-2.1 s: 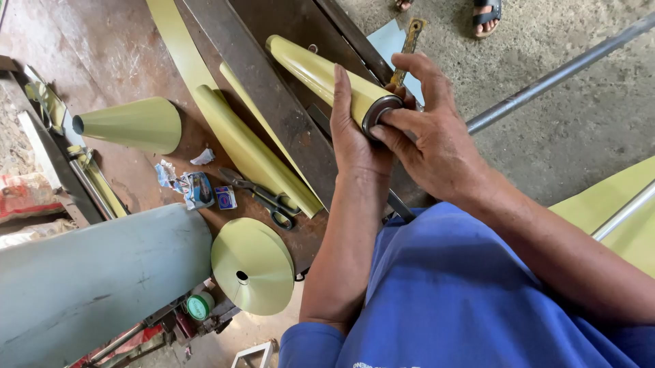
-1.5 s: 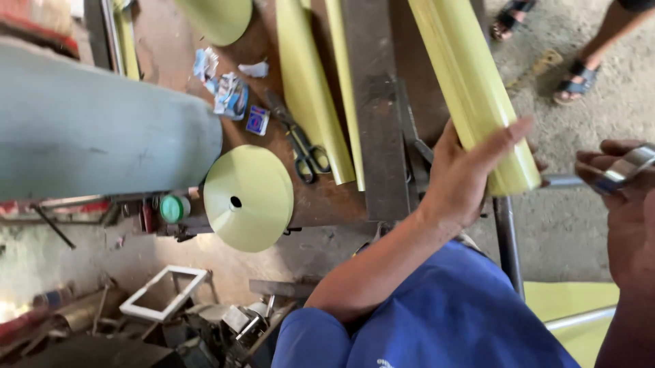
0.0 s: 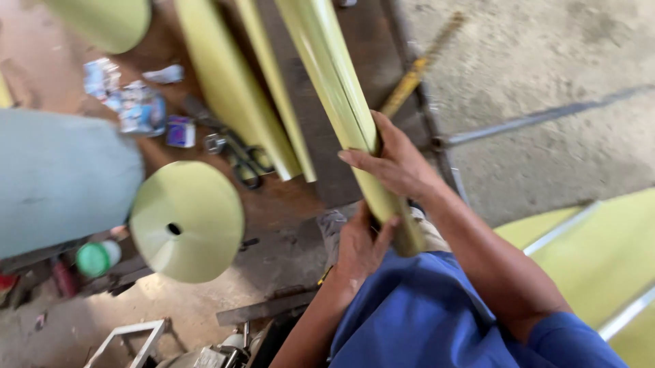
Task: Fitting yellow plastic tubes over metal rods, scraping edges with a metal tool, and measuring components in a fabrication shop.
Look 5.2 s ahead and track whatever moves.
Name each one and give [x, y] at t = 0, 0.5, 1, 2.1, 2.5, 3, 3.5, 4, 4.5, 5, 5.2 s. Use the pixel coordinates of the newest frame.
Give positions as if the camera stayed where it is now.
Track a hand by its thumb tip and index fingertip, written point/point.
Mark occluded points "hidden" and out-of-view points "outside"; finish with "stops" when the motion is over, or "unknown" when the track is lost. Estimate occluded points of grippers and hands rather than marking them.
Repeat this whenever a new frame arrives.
tapered yellow tube: [343, 102] [467, 225] [487, 220] [522, 217] [531, 198] [546, 189] stops
left hand: [383, 213]/[371, 203] [509, 241]/[490, 217] [572, 245]/[552, 233] [484, 215]/[474, 212] [483, 198]/[463, 201] [480, 190]/[457, 193] [482, 187]/[462, 190] stops
right hand: [342, 155]/[357, 115] [540, 288]/[521, 237] [577, 259]/[554, 222] [600, 239]/[592, 211] [615, 212]/[598, 184] outside/[630, 177] outside/[632, 177] outside/[633, 174] outside/[632, 174] outside/[633, 173] outside/[629, 169]

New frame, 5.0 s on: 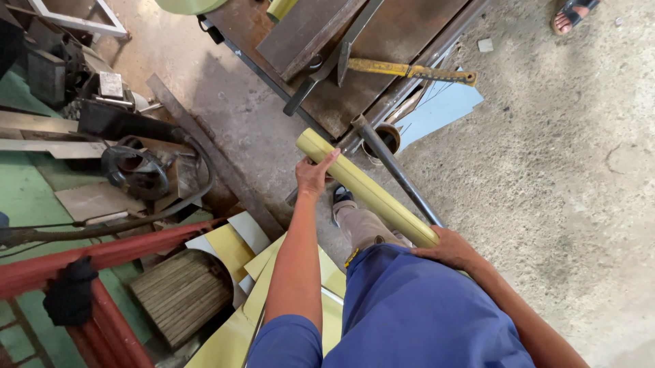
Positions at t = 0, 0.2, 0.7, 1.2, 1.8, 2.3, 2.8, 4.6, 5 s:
tapered yellow tube: [372, 193] [372, 195] [372, 196] [366, 184] [342, 162] [200, 137] [226, 109] [388, 182] [379, 171]
long gray steel pipe: [407, 186] [407, 186] [407, 186] [407, 186] [458, 205] [440, 213] [436, 219] [369, 165] [369, 165]
flat metal bar with black handle: [332, 57] [332, 57] [332, 57] [332, 57] [332, 57] [332, 57] [332, 57] hidden [277, 75]
left hand: [336, 152]/[328, 152] [336, 152]/[329, 152] [336, 154]/[330, 154] [344, 157]/[338, 155] [372, 179]/[347, 156] [142, 127]/[120, 128] [113, 91]/[116, 74] [403, 179]/[394, 177] [385, 160]/[376, 158]
right hand: [411, 252]/[422, 238] [413, 254]/[423, 235] [414, 255]/[424, 240] [411, 244]/[421, 229] [422, 181]/[432, 179] [422, 216]/[429, 213] [420, 223]/[427, 219] unknown

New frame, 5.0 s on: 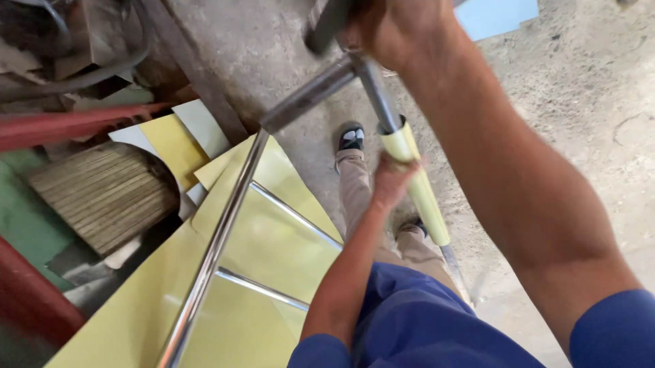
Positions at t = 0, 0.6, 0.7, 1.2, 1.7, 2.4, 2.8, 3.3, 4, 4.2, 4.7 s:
tapered yellow tube: [418, 184] [474, 269] [474, 269] [474, 269] [474, 269] [550, 263] [454, 174] [412, 143] [422, 144] stops
long gray steel pipe: [411, 174] [423, 198] [428, 200] [418, 201] [457, 227] stops
flat metal bar with black handle: [330, 22] [503, 176] [521, 193] [510, 352] outside outside [517, 241] [426, 157] [475, 131] [455, 143] [449, 131]
left hand: [417, 158]/[398, 145] [399, 126]/[382, 137] [408, 128]/[390, 139] [337, 80]/[314, 74] [497, 274]/[482, 269] [485, 231]/[473, 220] [431, 147]/[431, 126] [381, 112]/[390, 91] [398, 131]/[424, 124] [398, 128]/[425, 124] [396, 131]/[417, 119]
right hand: outside/[330, 10] [503, 254]/[515, 251] [514, 260]/[526, 259] outside outside outside [524, 294]/[526, 294] [446, 199]/[454, 204] [459, 190]/[462, 196] [452, 182]/[455, 189] [455, 167]/[455, 177]

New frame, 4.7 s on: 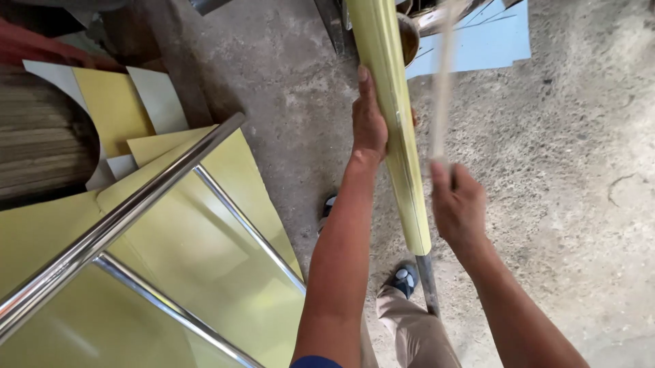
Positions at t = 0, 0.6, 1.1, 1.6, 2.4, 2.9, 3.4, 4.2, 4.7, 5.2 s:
tapered yellow tube: [394, 123] [395, 125] [392, 120] [382, 123] [390, 127] [381, 121] [378, 106] [388, 102] [392, 111] [391, 120]
flat metal bar with black handle: [443, 97] [431, 94] [407, 134] [399, 137] [411, 211] [431, 223] [433, 98] [409, 72] [370, 59] [390, 100]
left hand: [360, 75]/[398, 84] [365, 76]/[400, 89] [361, 74]/[394, 94] [355, 87]/[379, 80] [355, 81]/[394, 94] [347, 81]/[386, 97] [346, 89]/[386, 95] [369, 93]/[388, 97] [358, 89]/[397, 96] [361, 87]/[398, 104]
right hand: [439, 170]/[437, 188] [436, 177]/[439, 191] [424, 211]/[427, 226] [409, 202]/[417, 215] [426, 258]/[433, 273] [423, 226]/[429, 238] [417, 175]/[423, 190] [406, 154]/[419, 172] [402, 153]/[409, 169] [415, 166]/[419, 185]

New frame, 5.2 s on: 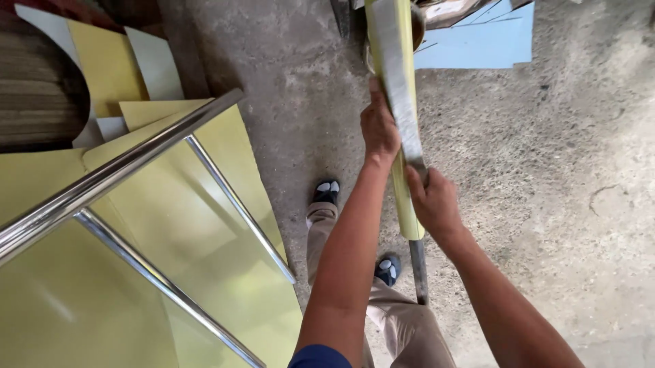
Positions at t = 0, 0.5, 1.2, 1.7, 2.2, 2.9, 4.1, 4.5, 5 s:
tapered yellow tube: [399, 118] [395, 118] [392, 105] [374, 100] [375, 102] [379, 103] [378, 117] [374, 116] [375, 106]
flat metal bar with black handle: [400, 97] [488, 212] [410, 201] [469, 106] [367, 51] [456, 71] [425, 176] [467, 208] [432, 161]
left hand: [373, 81]/[406, 101] [361, 73]/[392, 91] [376, 89]/[413, 105] [338, 76]/[382, 90] [338, 76]/[383, 93] [344, 84]/[392, 105] [343, 76]/[363, 64] [339, 74]/[338, 57] [339, 73]/[393, 94]
right hand: [419, 167]/[421, 185] [418, 227]/[420, 241] [410, 246]/[413, 257] [405, 184]/[410, 200] [385, 143]/[394, 163] [404, 135]/[406, 151] [412, 236]/[416, 247] [417, 241]/[419, 252] [408, 225]/[413, 237]

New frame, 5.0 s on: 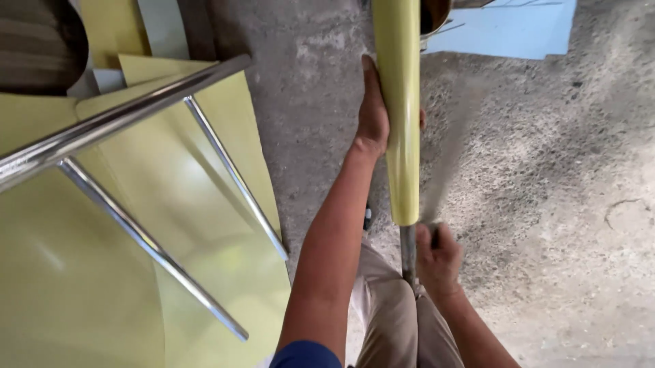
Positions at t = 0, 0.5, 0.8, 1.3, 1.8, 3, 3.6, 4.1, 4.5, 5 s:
tapered yellow tube: [400, 100] [393, 91] [392, 86] [385, 86] [391, 91] [388, 94] stops
flat metal bar with black handle: [448, 164] [405, 86] [403, 53] [400, 38] [432, 156] [415, 171] [406, 151] [407, 133] [451, 97] [403, 57]
left hand: [368, 62]/[420, 90] [364, 68]/[400, 82] [365, 67]/[400, 90] [362, 75]/[397, 97] [358, 66]/[394, 95] [356, 69]/[391, 81] [357, 78]/[378, 74] [357, 81]/[385, 78] [351, 76]/[387, 91] [358, 87]/[388, 96]
right hand: [416, 225]/[419, 237] [411, 168]/[418, 186] [406, 140]/[413, 160] [411, 121]/[414, 142] [421, 177]/[420, 193] [410, 225]/[415, 241] [401, 208]/[408, 223] [409, 203]/[413, 216] [413, 178]/[414, 194] [409, 138]/[415, 160]

